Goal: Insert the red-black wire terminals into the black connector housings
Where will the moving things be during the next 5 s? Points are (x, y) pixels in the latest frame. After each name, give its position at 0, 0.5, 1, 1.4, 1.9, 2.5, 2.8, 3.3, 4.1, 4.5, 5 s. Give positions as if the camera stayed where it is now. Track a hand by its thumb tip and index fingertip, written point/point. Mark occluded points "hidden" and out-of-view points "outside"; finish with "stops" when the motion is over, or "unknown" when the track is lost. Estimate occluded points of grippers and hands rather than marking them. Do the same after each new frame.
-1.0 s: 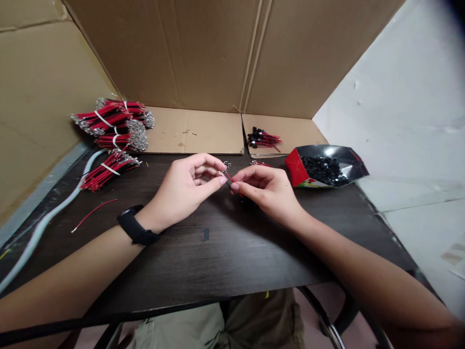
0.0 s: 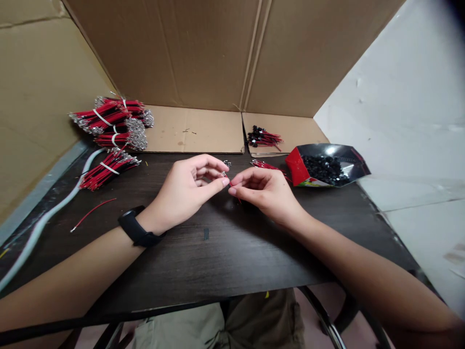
red wire with metal terminal: (232, 186) (233, 190) (233, 189) (233, 192) (235, 194) (258, 168) (256, 162) (243, 172) (239, 177) (238, 180) (238, 182)
black wire with metal terminal: (229, 182) (230, 185) (230, 184) (230, 186) (232, 191) (256, 165) (255, 159) (243, 171) (238, 176) (237, 179) (237, 181)
left hand: (233, 181)/(229, 172) (234, 180)/(231, 177) (235, 178)/(230, 177) (237, 179)/(231, 177) (238, 178)/(233, 177) (234, 193)/(243, 186) (237, 196)/(237, 196) (229, 177)/(228, 170) (228, 178)/(225, 174) (229, 179)/(229, 176) (229, 181)/(229, 185)
right hand: (226, 195)/(231, 187) (227, 194)/(232, 187) (227, 192)/(232, 186) (228, 193)/(232, 187) (228, 187)/(230, 185) (255, 161)/(255, 164) (255, 161)/(256, 163) (243, 175)/(246, 179) (241, 180)/(242, 184) (239, 182)/(241, 188) (239, 185)/(241, 190)

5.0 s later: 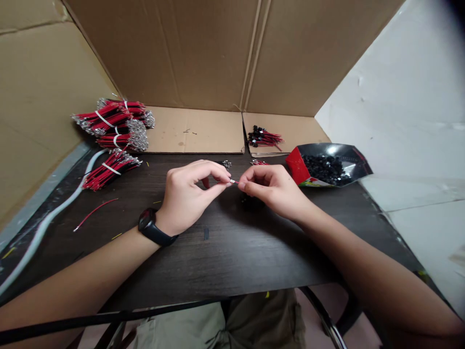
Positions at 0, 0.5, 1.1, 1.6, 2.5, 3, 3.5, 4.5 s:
red wire with metal terminal: (238, 182) (237, 183) (247, 189) (241, 182) (241, 172) (271, 136) hidden hidden
black wire with metal terminal: (237, 181) (237, 182) (246, 188) (240, 181) (241, 170) (271, 134) hidden hidden
black connector housing: (230, 180) (229, 181) (230, 187) (234, 181) (227, 171) (260, 134) hidden hidden
red wire with metal terminal: hidden hidden hidden hidden hidden hidden (263, 165) (258, 157)
black wire with metal terminal: hidden hidden hidden hidden hidden hidden (214, 167) (233, 173)
left hand: (229, 181)/(228, 186) (232, 183)/(229, 182) (226, 186)/(231, 187) (239, 185)/(233, 177) (232, 177)/(229, 169) (213, 164)/(214, 165) (210, 172)/(210, 178) (239, 179)/(234, 171)
right hand: (239, 185)/(241, 190) (239, 184)/(241, 190) (242, 191)/(241, 195) (242, 181)/(243, 187) (241, 179)/(239, 174) (276, 134)/(272, 137) (268, 160)/(263, 165) (260, 154)/(260, 155)

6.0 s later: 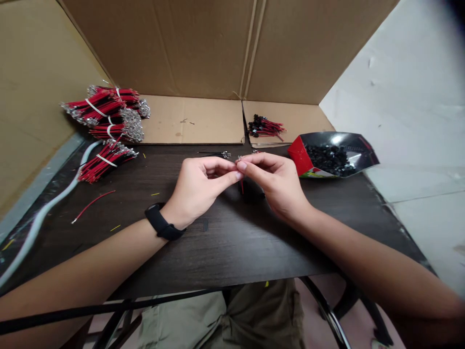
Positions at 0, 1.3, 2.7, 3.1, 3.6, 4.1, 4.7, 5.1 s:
red wire with metal terminal: (241, 181) (237, 182) (256, 173) (248, 169) (248, 168) (246, 167) (245, 171) (243, 173)
black wire with metal terminal: (239, 174) (239, 181) (255, 170) (246, 167) (246, 166) (245, 165) stops
left hand: (247, 174)/(243, 172) (242, 173)/(242, 178) (241, 167)/(241, 162) (239, 166)/(235, 160) (237, 162)/(235, 156) (240, 164)/(235, 158) (244, 170)/(240, 162) (242, 175)/(242, 171)
right hand: (239, 165)/(240, 164) (236, 171)/(239, 167) (248, 161)/(248, 165) (243, 170)/(244, 173) (245, 170)/(245, 172) (243, 170)/(244, 172) (242, 172)/(243, 175) (240, 175)/(244, 179)

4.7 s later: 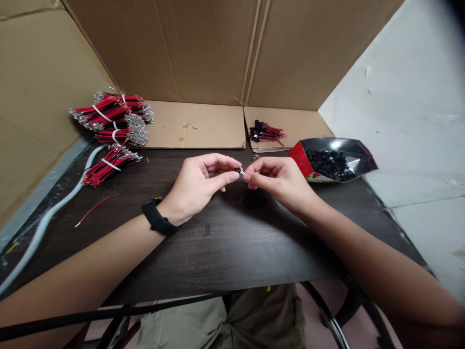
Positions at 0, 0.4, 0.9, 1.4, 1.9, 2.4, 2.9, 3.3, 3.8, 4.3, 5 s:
red wire with metal terminal: (247, 175) (245, 178) (246, 177) (244, 177) (246, 177) (244, 162) (273, 129) hidden hidden hidden hidden
black wire with metal terminal: (246, 174) (245, 174) (245, 174) (242, 175) (245, 174) (244, 160) (272, 127) hidden hidden hidden hidden
black connector housing: (238, 171) (241, 178) (239, 174) (238, 175) (240, 173) (229, 158) (261, 126) hidden hidden hidden hidden
red wire with metal terminal: hidden hidden hidden hidden hidden hidden hidden (263, 161) (262, 161) (231, 180) (234, 183)
black wire with metal terminal: hidden hidden hidden hidden hidden hidden hidden (210, 161) (213, 153) (229, 182) (232, 182)
left hand: (246, 175)/(242, 167) (244, 179)/(244, 175) (244, 177)/(238, 170) (242, 178)/(239, 173) (244, 177)/(241, 171) (229, 167)/(227, 152) (208, 167)/(211, 167) (203, 160)/(204, 166) (217, 158)/(216, 153) (240, 174)/(237, 177) (239, 176)/(237, 174)
right hand: (244, 176)/(245, 180) (242, 179)/(246, 184) (246, 171)/(248, 181) (242, 173)/(245, 185) (245, 170)/(247, 183) (258, 163)/(253, 166) (278, 125)/(275, 126) (267, 162)/(263, 164) (269, 164)/(259, 160) (233, 167)/(234, 165) (230, 170)/(233, 170)

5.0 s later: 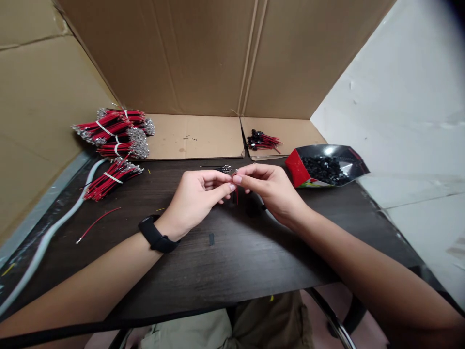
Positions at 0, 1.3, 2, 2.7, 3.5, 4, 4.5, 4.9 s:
red wire with metal terminal: (237, 192) (236, 193) (236, 197) (240, 184) (258, 170) (262, 163) (251, 171) (247, 175)
black wire with metal terminal: (235, 191) (234, 192) (235, 194) (238, 183) (257, 168) (261, 161) (250, 169) (246, 174)
left hand: (241, 185)/(239, 183) (240, 188)/(239, 187) (245, 189)/(247, 193) (243, 188)/(244, 188) (238, 192)/(244, 190) (248, 195)/(252, 197) (240, 179)/(240, 174) (239, 174)/(239, 170)
right hand: (233, 180)/(235, 179) (234, 181)/(234, 180) (241, 179)/(240, 182) (238, 175)/(236, 179) (258, 153)/(258, 158) (258, 155)/(260, 160) (249, 171)/(248, 177) (245, 177)/(244, 182)

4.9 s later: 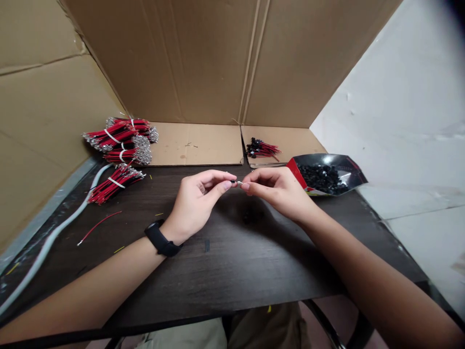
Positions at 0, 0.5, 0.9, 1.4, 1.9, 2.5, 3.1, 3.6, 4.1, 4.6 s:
left hand: (236, 182)/(236, 178) (238, 187)/(236, 178) (237, 186)/(232, 181) (240, 189)/(240, 186) (239, 186)/(239, 188) (236, 182)/(234, 175) (235, 180)/(238, 180) (239, 184)/(238, 182) (238, 187)/(237, 182) (239, 194)/(238, 186)

